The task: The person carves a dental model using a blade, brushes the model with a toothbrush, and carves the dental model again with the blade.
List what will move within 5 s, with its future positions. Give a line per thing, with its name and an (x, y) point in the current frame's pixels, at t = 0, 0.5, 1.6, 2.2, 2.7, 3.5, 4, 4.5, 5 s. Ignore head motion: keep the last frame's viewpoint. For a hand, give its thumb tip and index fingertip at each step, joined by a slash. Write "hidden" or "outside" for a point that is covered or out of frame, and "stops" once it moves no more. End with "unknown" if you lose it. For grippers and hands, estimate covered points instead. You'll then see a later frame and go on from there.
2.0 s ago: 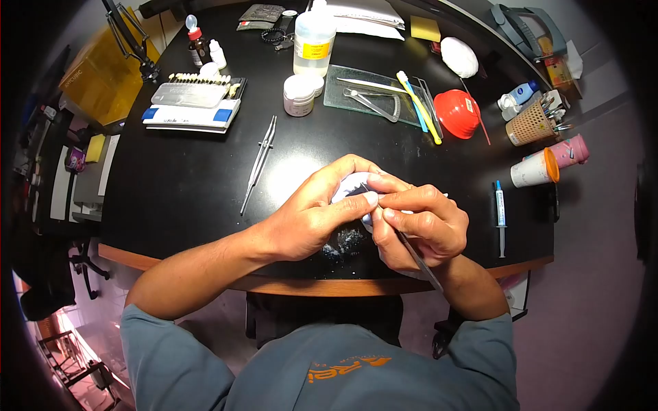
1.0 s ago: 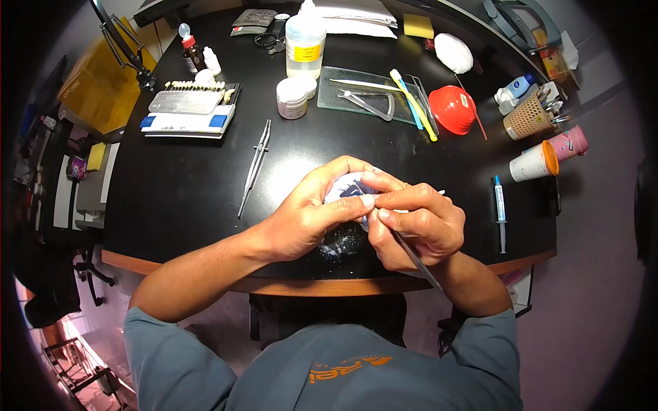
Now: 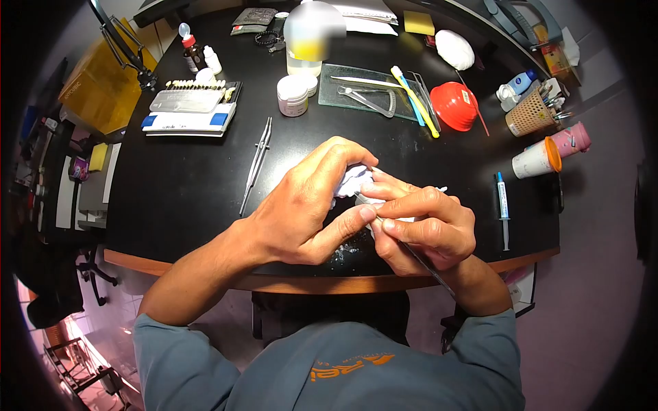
metal carving blade: (415, 254) (407, 249) (405, 248) (407, 242) (402, 240) (407, 240) (402, 246) (401, 234) (414, 227)
left hand: (366, 211)/(368, 164) (362, 208)/(365, 164) (363, 210)/(369, 165) (366, 211)/(366, 162) (370, 220)/(368, 163) (371, 221)/(368, 164) (364, 223)/(365, 169) (331, 222)/(361, 153) (336, 213)/(366, 154)
right hand: (377, 222)/(385, 224) (372, 217)/(377, 221) (369, 224)/(379, 223) (374, 215)/(381, 215) (373, 215)/(380, 216) (373, 215)/(381, 218) (365, 225)/(371, 218) (369, 210)/(377, 208) (380, 197)/(386, 197)

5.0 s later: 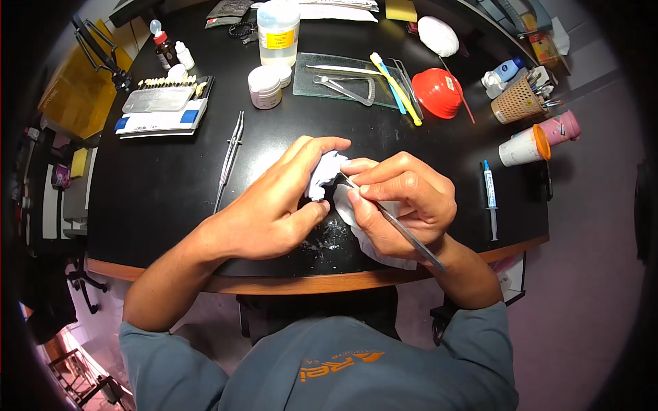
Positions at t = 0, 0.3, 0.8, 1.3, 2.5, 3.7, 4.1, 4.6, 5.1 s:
white dental model: (325, 175) (332, 178) (343, 174) (340, 173) (337, 172) (336, 171) (335, 173) (337, 178) (341, 181)
metal carving blade: (396, 224) (400, 224) (407, 220) (410, 219) (406, 226) (407, 226) (404, 228) (406, 227) (410, 225)
left hand: (312, 210)/(342, 146) (331, 207)/(348, 147) (348, 219)/(355, 120) (353, 219)/(346, 134) (349, 215)/(340, 136) (348, 213)/(340, 135) (349, 213)/(338, 136) (351, 228)/(343, 141) (351, 233)/(352, 146)
right hand: (357, 192)/(364, 192) (364, 193)/(377, 193) (373, 198)/(389, 194) (374, 197)/(392, 199) (369, 207)/(386, 208) (371, 205)/(389, 208) (367, 209)/(384, 210) (368, 206)/(383, 209) (373, 207)/(391, 205)

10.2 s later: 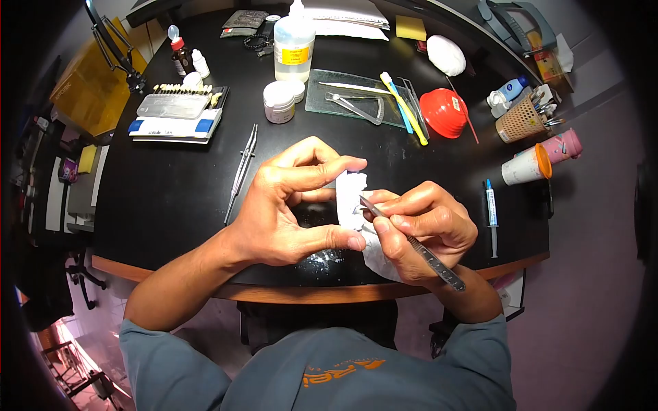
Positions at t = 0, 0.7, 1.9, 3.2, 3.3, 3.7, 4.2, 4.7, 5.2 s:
left hand: (351, 250)/(361, 165) (357, 243)/(360, 161) (355, 241)/(363, 161) (354, 251)/(367, 164) (354, 250)/(367, 164) (355, 251)/(369, 164) (350, 246)/(367, 163) (352, 236)/(365, 160) (361, 238)/(363, 155)

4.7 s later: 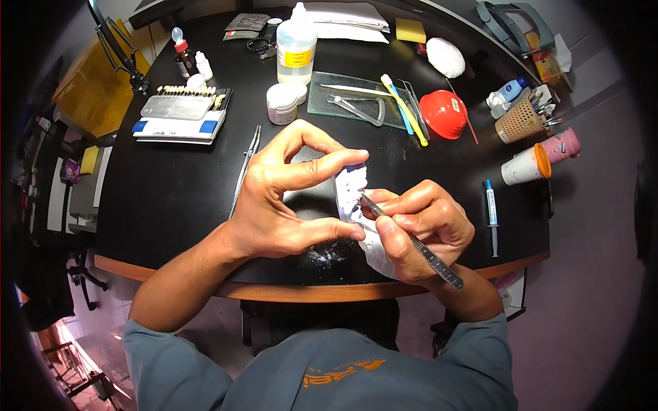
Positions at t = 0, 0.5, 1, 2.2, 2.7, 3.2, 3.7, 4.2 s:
left hand: (354, 234)/(366, 159) (363, 235)/(364, 155) (362, 242)/(366, 158) (365, 238)/(370, 158) (366, 235)/(367, 158) (371, 228)/(373, 165) (368, 227)/(372, 170) (362, 223)/(374, 174)

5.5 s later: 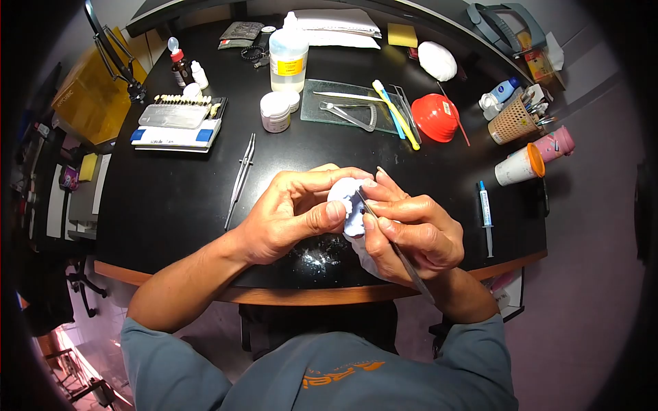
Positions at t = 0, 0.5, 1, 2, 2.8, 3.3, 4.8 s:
white dental model: (349, 204) (349, 201) (350, 203) (351, 204) (351, 205) (353, 208) (314, 193)
metal carving blade: (398, 251) (403, 249) (405, 250) (403, 240) (399, 242) (401, 243) (399, 135)
left hand: (339, 211)/(367, 182) (347, 221)/(369, 173) (344, 224)/(369, 176) (325, 171)/(372, 181) (328, 177)/(365, 182) (330, 184)/(369, 185) (313, 218)/(333, 170)
right hand: (364, 224)/(377, 223) (367, 222)/(383, 226) (373, 223)/(391, 226) (369, 215)/(382, 216) (366, 217)/(378, 217) (367, 219)/(379, 218) (404, 134)/(403, 126)

